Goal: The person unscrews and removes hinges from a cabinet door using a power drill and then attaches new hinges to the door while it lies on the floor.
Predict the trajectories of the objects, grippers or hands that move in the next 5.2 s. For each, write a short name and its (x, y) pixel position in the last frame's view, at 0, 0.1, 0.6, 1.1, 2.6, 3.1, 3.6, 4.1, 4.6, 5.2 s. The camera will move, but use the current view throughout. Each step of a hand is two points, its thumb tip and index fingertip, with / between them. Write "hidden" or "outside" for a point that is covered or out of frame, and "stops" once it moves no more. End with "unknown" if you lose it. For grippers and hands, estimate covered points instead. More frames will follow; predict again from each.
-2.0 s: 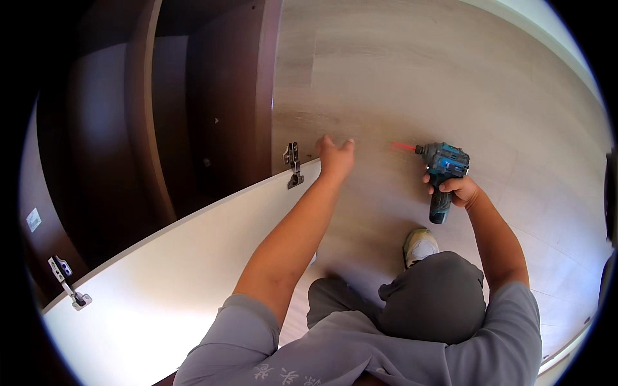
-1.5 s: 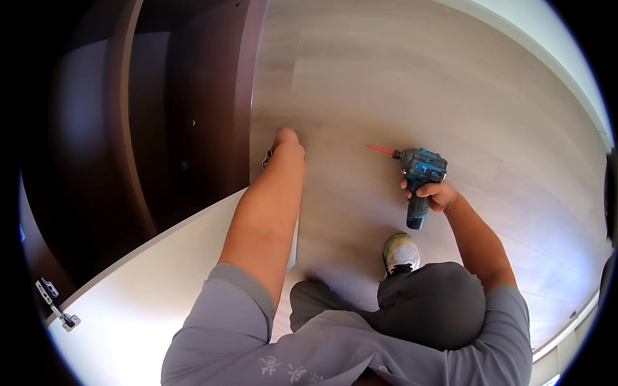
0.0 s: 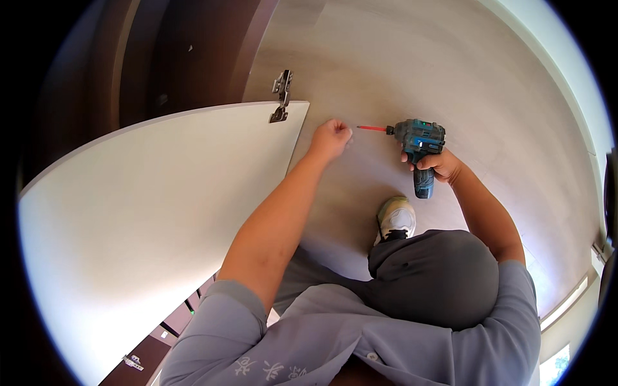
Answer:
teal cordless drill with red bit: (421, 143) (411, 145) (393, 152) (385, 153) (363, 161) (363, 144) (406, 204) outside (371, 332) (397, 356)
left hand: (350, 130)/(348, 130) (345, 135)/(346, 134) (324, 160)/(326, 158) (308, 173)/(295, 160) (179, 68)/(145, 83) (179, 68)/(148, 83) (295, 263)/(291, 243) (315, 316)/(303, 300) (253, 305)/(243, 297) (124, 342)/(117, 339)
right hand: (421, 167)/(403, 147) (412, 170)/(395, 151) (403, 178)/(378, 160) (384, 179)/(367, 159) (357, 182)/(350, 167) (360, 172)/(347, 151) (414, 238)/(401, 216) outside (396, 341)/(361, 323) (419, 352)/(390, 341)

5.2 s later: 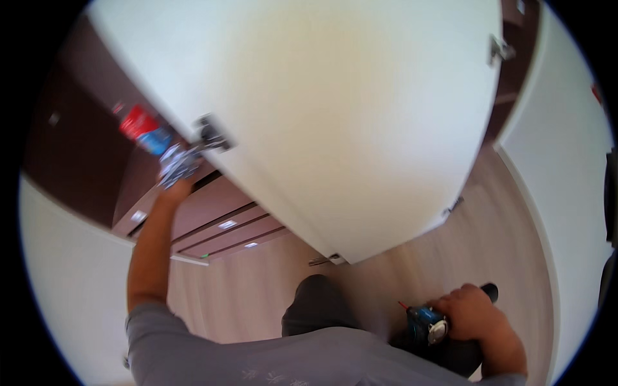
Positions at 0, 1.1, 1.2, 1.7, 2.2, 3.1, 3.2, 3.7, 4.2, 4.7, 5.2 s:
teal cordless drill with red bit: (427, 326) outside outside hidden hidden hidden hidden hidden outside outside hidden
left hand: (193, 165)/(189, 156) (211, 186)/(203, 164) (210, 192)/(210, 181) outside/(292, 384) unknown
right hand: (443, 323)/(434, 310) outside outside unknown

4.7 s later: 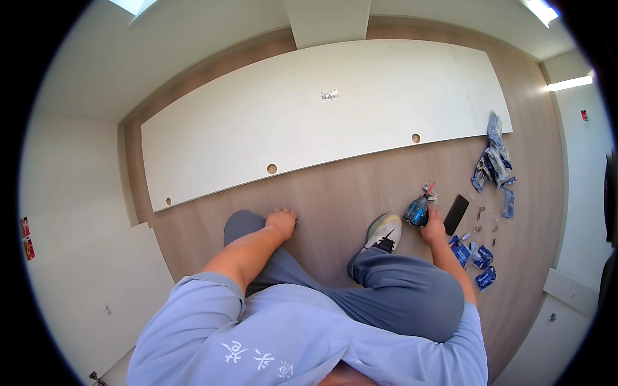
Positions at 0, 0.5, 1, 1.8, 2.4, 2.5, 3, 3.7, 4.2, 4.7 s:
metal cabinet hinge: (297, 230) (308, 235) (315, 370) (309, 350) (344, 332) (379, 331) (447, 237) (277, 180) (276, 174) (274, 172)
left hand: (289, 228)/(289, 219) (317, 235)/(315, 217) (335, 361)/(326, 324) (319, 333)/(328, 318) (337, 318)/(356, 302) (339, 296)/(355, 276) (260, 246)/(258, 229) (264, 234)/(267, 227) stops
right hand: (421, 228)/(429, 206) (383, 226)/(383, 192) (330, 332)/(340, 307) (318, 347)/(336, 327) (358, 296)/(367, 299) (407, 281)/(407, 280) (461, 216)/(453, 219) (283, 179)/(284, 183) (277, 175)/(283, 180) (281, 186)/(292, 187)

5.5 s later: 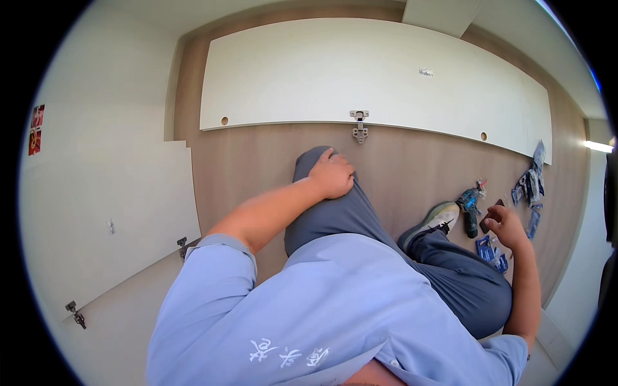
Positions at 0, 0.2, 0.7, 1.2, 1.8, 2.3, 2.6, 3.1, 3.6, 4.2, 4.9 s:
blue and clear plastic hinge bag: hidden hidden hidden (537, 184) (537, 184) (537, 184) (536, 184) (550, 189) (500, 175) (463, 215) (487, 206)
left hand: (351, 182)/(351, 175) (352, 162)/(351, 146) (345, 205)/(349, 194) (333, 173)/(335, 160) (369, 141)/(372, 131) (434, 103)/(437, 82) (431, 107)/(435, 86) (434, 109)/(438, 86) (488, 139)/(486, 145) (453, 204)/(449, 206) (488, 192)/(472, 191)
right hand: (489, 223)/(491, 211) (491, 228)/(493, 216) (497, 223)/(500, 214) (446, 270)/(447, 267) (473, 243)/(473, 241) (522, 204)/(523, 203) (534, 190)/(538, 187) (544, 200)/(546, 197) (511, 205)/(512, 204) (465, 210)/(467, 197) (501, 152)/(492, 161)

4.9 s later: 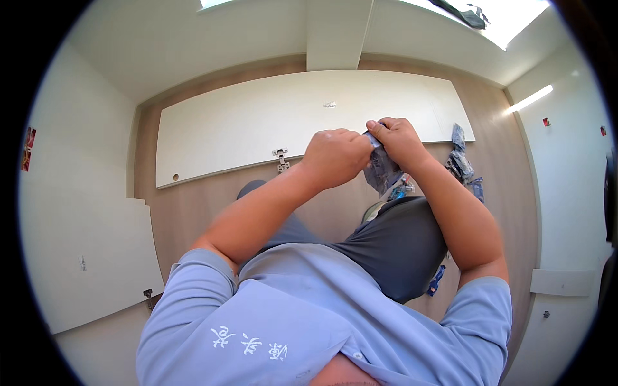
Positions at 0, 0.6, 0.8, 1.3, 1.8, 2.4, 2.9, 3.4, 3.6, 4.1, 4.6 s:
blue and clear plastic hinge bag: (380, 164) (374, 154) (355, 163) (344, 162) (336, 180) (350, 176) (351, 182) (326, 187) (323, 178) (330, 172) (326, 165)
metal cabinet hinge: hidden hidden hidden hidden (311, 149) (335, 193) (334, 201) (303, 162) (307, 172) (320, 199) (323, 196)
torn strip of blue plastic: hidden (328, 198) hidden hidden hidden (299, 185) (299, 185) hidden hidden hidden hidden
left hand: (366, 146)/(353, 151) (327, 179)/(331, 177) (330, 144)/(349, 147) (314, 147)/(333, 144) (297, 137)/(316, 136) (338, 161)/(347, 162) (329, 160)/(352, 164) (311, 167)/(320, 162) (303, 161)/(318, 159) (309, 163)/(331, 169) (316, 166)/(332, 170)
right hand: (370, 118)/(372, 132) (373, 107)/(369, 122) (352, 120)/(353, 134) (349, 148)/(361, 165) (344, 167)/(354, 167) (347, 157)/(353, 159) (348, 161)/(360, 162) (331, 190)/(345, 188) (334, 178)/(340, 185) (343, 174)/(344, 174) (344, 163)/(334, 149)

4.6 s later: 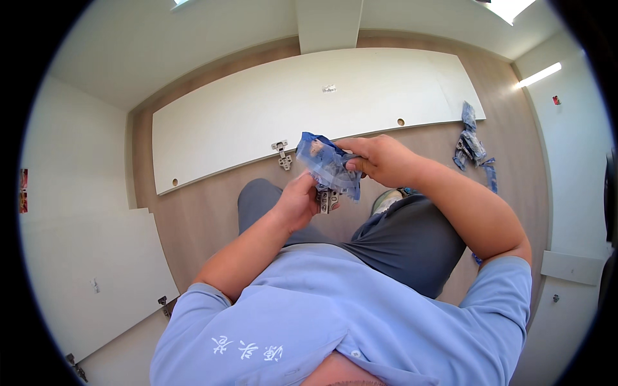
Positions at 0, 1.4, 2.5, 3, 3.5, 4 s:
blue and clear plastic hinge bag: (328, 166) (514, 218) hidden hidden hidden hidden
metal cabinet hinge: (327, 200) (310, 178) (338, 169) (324, 178) (299, 181) (301, 186)
metal cabinet hinge: hidden (315, 194) (359, 192) (361, 175) (367, 161) (381, 179)
left hand: (318, 168)/(336, 169) (308, 170)/(316, 171) (352, 176)/(345, 155) (331, 192)/(333, 167) (306, 174)/(309, 164) (312, 183)/(310, 182)
right hand: (348, 165)/(336, 148) (485, 201)/(480, 201) (352, 145)/(363, 159) (360, 140)/(359, 168) (373, 162)/(372, 160) (383, 173)/(380, 169)

